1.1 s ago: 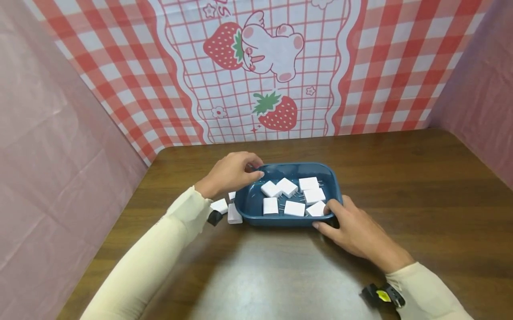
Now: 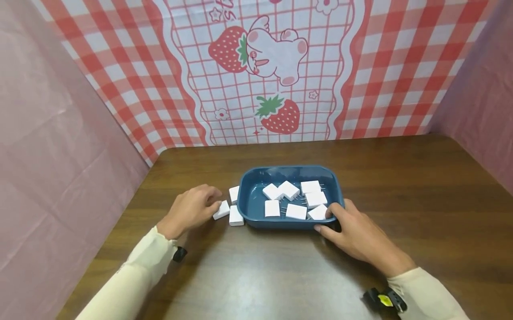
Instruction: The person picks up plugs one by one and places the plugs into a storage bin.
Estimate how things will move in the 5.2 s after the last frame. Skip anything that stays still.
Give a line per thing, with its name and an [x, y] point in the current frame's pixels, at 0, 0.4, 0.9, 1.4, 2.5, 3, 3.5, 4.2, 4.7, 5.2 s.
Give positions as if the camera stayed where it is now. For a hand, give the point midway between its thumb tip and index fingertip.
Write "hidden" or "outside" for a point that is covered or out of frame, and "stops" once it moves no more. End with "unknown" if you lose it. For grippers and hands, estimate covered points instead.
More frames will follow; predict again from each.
white charger plug: [221, 210] [220, 209] [220, 208] [220, 208] [217, 205] [215, 203] [215, 199] [212, 199] [212, 195] [212, 194]
left hand: [227, 199] [226, 208] [226, 209] [228, 208] [230, 202] [226, 200] [227, 195] [218, 198] stops

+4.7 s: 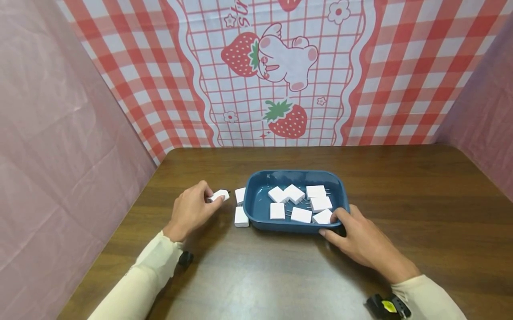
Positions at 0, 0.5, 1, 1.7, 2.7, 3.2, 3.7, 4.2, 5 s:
white charger plug: [220, 196] [220, 195] [225, 188] [238, 179] [264, 185] [279, 187] [291, 203] stops
left hand: [223, 198] [223, 198] [227, 194] [241, 187] [265, 192] [279, 197] [282, 192] [250, 187] [240, 192]

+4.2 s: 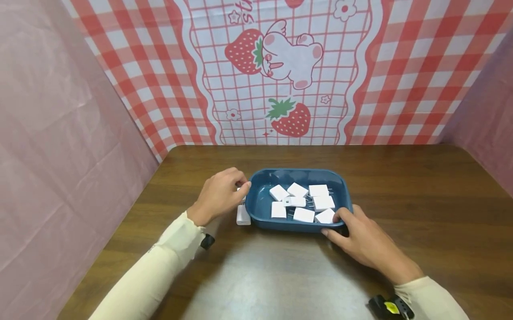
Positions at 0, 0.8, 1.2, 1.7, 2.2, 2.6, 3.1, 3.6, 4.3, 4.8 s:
white charger plug: [243, 194] [243, 194] [243, 194] [242, 191] [241, 191] [241, 193] [236, 197] [233, 193] [228, 180] [234, 178]
left hand: [253, 186] [243, 190] [247, 190] [251, 191] [253, 191] [251, 192] [249, 196] [242, 193] [238, 178] [242, 175]

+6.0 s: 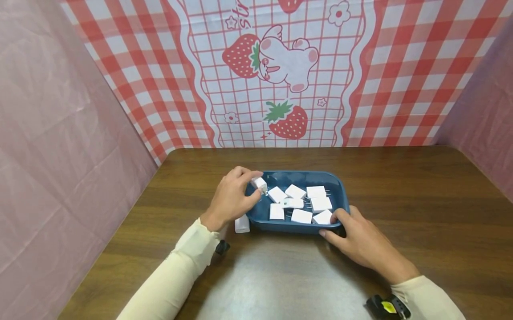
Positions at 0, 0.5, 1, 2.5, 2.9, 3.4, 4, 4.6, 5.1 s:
white charger plug: [242, 224] [242, 224] [242, 224] [241, 221] [238, 219] [232, 208] [231, 202] [240, 193] [248, 189]
left hand: [266, 183] [262, 186] [247, 196] [250, 220] [246, 218] [239, 208] [236, 201] [245, 194] [254, 190]

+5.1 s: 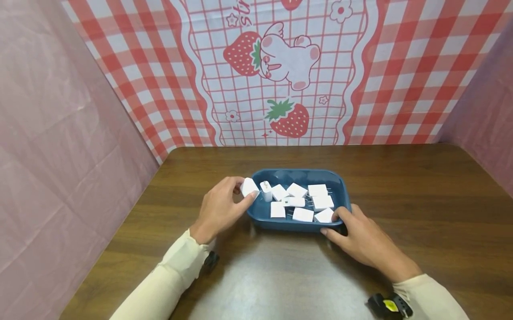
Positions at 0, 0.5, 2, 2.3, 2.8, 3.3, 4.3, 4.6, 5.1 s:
white charger plug: [249, 188] [260, 184] [302, 180] [307, 178] [312, 195] stops
left hand: [256, 189] [266, 185] [306, 183] [313, 181] [324, 181] [315, 182] [273, 182] [258, 177] [251, 185]
right hand: [331, 225] [331, 225] [332, 225] [331, 225] [332, 224] [331, 224] [332, 225] [328, 215] [345, 208]

